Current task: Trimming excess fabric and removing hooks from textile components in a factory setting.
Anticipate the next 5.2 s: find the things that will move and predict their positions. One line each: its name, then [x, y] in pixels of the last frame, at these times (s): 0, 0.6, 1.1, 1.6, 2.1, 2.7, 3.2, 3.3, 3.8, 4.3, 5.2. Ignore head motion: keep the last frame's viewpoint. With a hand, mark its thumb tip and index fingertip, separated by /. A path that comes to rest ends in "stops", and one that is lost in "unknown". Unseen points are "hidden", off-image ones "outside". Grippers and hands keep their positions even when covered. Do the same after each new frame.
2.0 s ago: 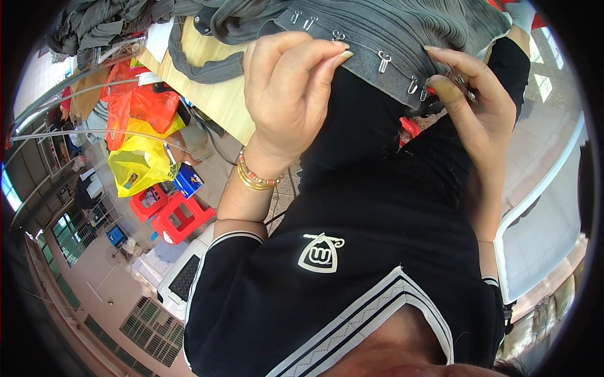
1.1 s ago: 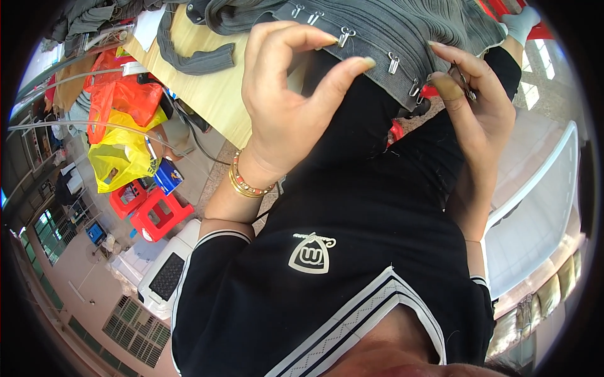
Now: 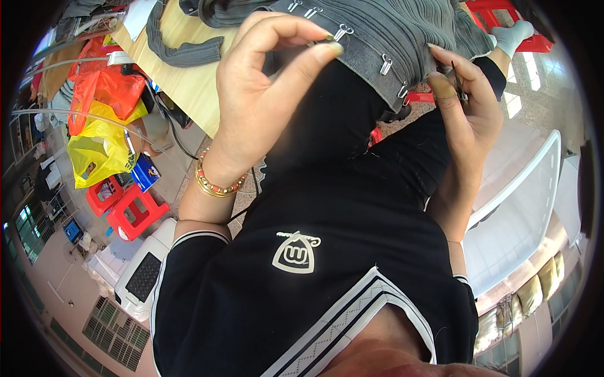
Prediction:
grey ribbed garment with metal hooks: [394, 33] [396, 31] [394, 29] [391, 25] [359, 9] [357, 11] [358, 10] [362, 9] [392, 37] [388, 35] [393, 28]
metal thread snips: [459, 86] [455, 87] [459, 85] [459, 64] [384, 27] [379, 28] [373, 32] [376, 31] [460, 59] [421, 69] [417, 60]
left hand: [332, 56]/[320, 40] [350, 53]/[336, 41] [314, 39]/[308, 32] [311, 35]/[311, 27] [312, 33]/[313, 9] [311, 27]/[315, 8] [315, 24]/[306, 1] [316, 24]/[307, 1] [340, 43]/[359, 22] [344, 41]/[353, 32] [348, 27]/[351, 21]
right hand: [428, 77]/[433, 52] [426, 79]/[431, 52] [430, 77]/[437, 52] [427, 65]/[433, 27] [394, 44]/[378, 6] [395, 50]/[384, 13] [392, 48]/[378, 18] [396, 44]/[383, 18] [434, 63]/[434, 25] [413, 91]/[411, 37] [415, 79]/[412, 28]

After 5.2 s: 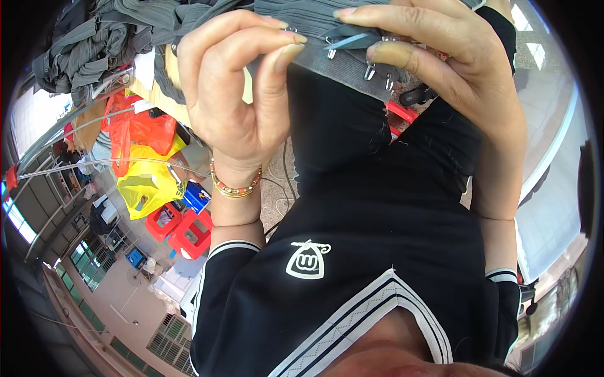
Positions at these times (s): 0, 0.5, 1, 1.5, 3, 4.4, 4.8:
grey ribbed garment with metal hooks: [321, 21] [327, 17] [322, 18] [361, 33] [346, 34] [354, 38] [356, 43]
metal thread snips: [372, 38] [373, 36] [364, 40] [450, 39] [440, 37] [428, 45] [426, 46]
left hand: [285, 40]/[282, 34] [282, 28]/[281, 20] [279, 28]/[279, 21] [335, 61]/[343, 30] [271, 25]/[264, 19] [321, 44]/[329, 23] [291, 58]/[298, 36]
right hand: [379, 58]/[351, 7] [381, 55]/[353, 9] [372, 62]/[345, 19] [408, 44]/[398, 1] [390, 37]/[381, 6] [413, 62]/[402, 24] [414, 63]/[404, 28]

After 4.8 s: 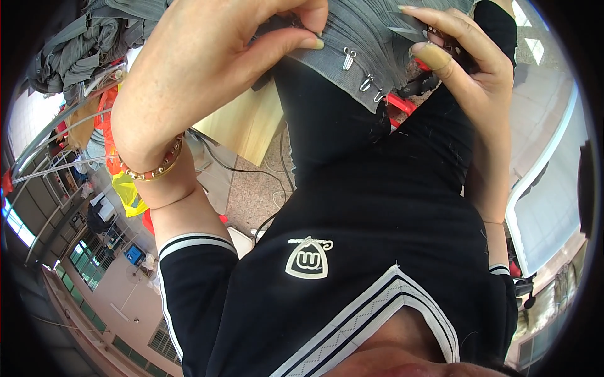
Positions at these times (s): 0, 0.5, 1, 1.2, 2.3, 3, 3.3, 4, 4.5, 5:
grey ribbed garment with metal hooks: [359, 28] [359, 27] [339, 28] [340, 25] [362, 40] [342, 35] [352, 29] [352, 37] [344, 35] [345, 36]
metal thread snips: [429, 35] [428, 37] [392, 50] [385, 54] hidden hidden hidden hidden [384, 67] [378, 69]
left hand: [288, 44]/[297, 20] [290, 46]/[313, 39] [293, 63]/[307, 57] [301, 62]/[318, 57] [299, 17]/outside [262, 44]/[257, 33] [250, 32]/[233, 4] [290, 70]/[297, 59] [305, 86]/[302, 73] [299, 65]/[321, 45]
right hand: [417, 52]/[407, 16] [407, 57]/[402, 14] [387, 77]/[369, 21] [391, 81]/[367, 28] [403, 7]/outside outside outside outside [385, 85]/[365, 41] [386, 91]/[364, 49]

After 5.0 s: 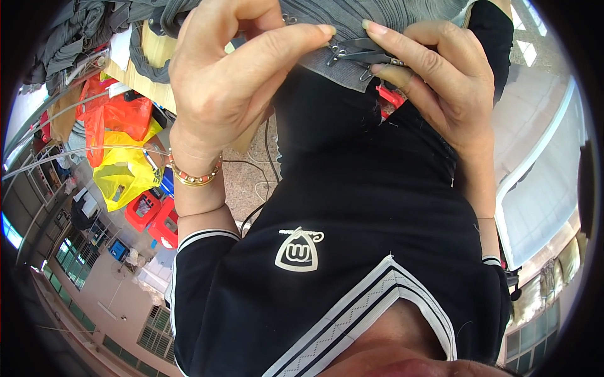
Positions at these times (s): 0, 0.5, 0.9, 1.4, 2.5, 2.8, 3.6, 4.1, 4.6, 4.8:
grey ribbed garment with metal hooks: [344, 17] [337, 23] [337, 23] [331, 24] [341, 25] [342, 26] [345, 29] [339, 27] [342, 22] [342, 21]
metal thread snips: [377, 53] [376, 56] [379, 57] [369, 51] [386, 62] [384, 60] [460, 70] [435, 70] [430, 74] [427, 76]
left hand: [292, 46]/[319, 23] [279, 37]/[281, 25] [277, 37]/[277, 27] [282, 49]/[282, 40] [325, 68]/[331, 32] unknown
right hand: [383, 76]/[365, 31] [383, 76]/[363, 32] [386, 78]/[369, 36] [375, 69]/[354, 30] [387, 85]/[380, 38] [385, 85]/[378, 38] [441, 85]/[452, 45] [421, 88]/[430, 45] [414, 92]/[420, 52] [411, 94]/[418, 53]

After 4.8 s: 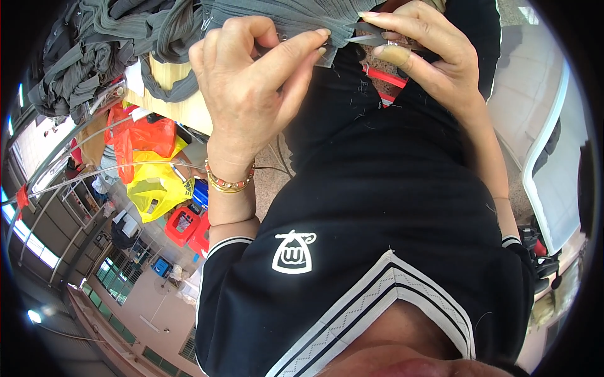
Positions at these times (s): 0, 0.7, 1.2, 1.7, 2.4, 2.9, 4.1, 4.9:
grey ribbed garment with metal hooks: [293, 14] [291, 17] [288, 26] outside outside outside outside outside
metal thread snips: [385, 37] [368, 42] [352, 57] [352, 43] outside outside outside outside
left hand: [305, 60]/[316, 40] [310, 59]/[310, 49] [309, 76]/[314, 70] [319, 78]/[331, 70] [312, 15]/outside outside outside outside
right hand: [378, 60]/[365, 17] [369, 64]/[351, 19] [360, 75]/[338, 34] [371, 56]/[345, 28] [419, 14]/outside outside outside outside

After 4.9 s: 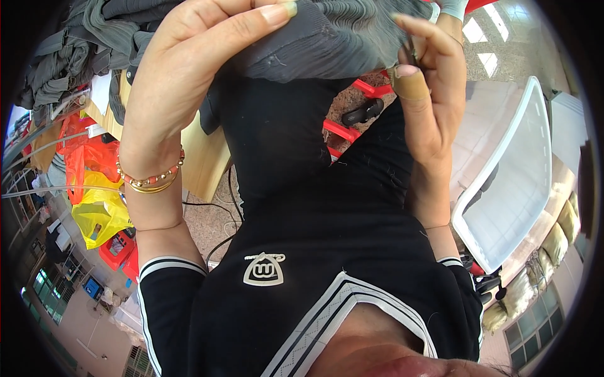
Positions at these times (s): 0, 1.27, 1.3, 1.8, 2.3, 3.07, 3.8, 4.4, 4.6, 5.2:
grey ribbed garment with metal hooks: [326, 33] [308, 47] [312, 47] [346, 31] [346, 45] [317, 44] [304, 67] stops
metal thread snips: [412, 53] [385, 38] [378, 24] [507, 62] [452, 46] [352, 68] [372, 66] [356, 92] [347, 87] [358, 88]
left hand: [263, 12]/[284, 8] outside/[344, 2] outside/[344, 2] [262, 74]/[277, 66] [266, 39]/[288, 44] [258, 42]/[296, 37] [306, 41]/[317, 36] [306, 31]/[319, 16] [304, 27]/[319, 13] [308, 20]/[326, 8]
right hand: [394, 66]/[395, 21] [354, 58]/[360, 20] [361, 49]/[366, 12] [473, 45]/[463, 40] [436, 69]/[460, 17] [334, 89]/[333, 41] [345, 89]/[358, 33] [336, 112]/[345, 71] [332, 107]/[340, 66] [337, 108]/[346, 66]

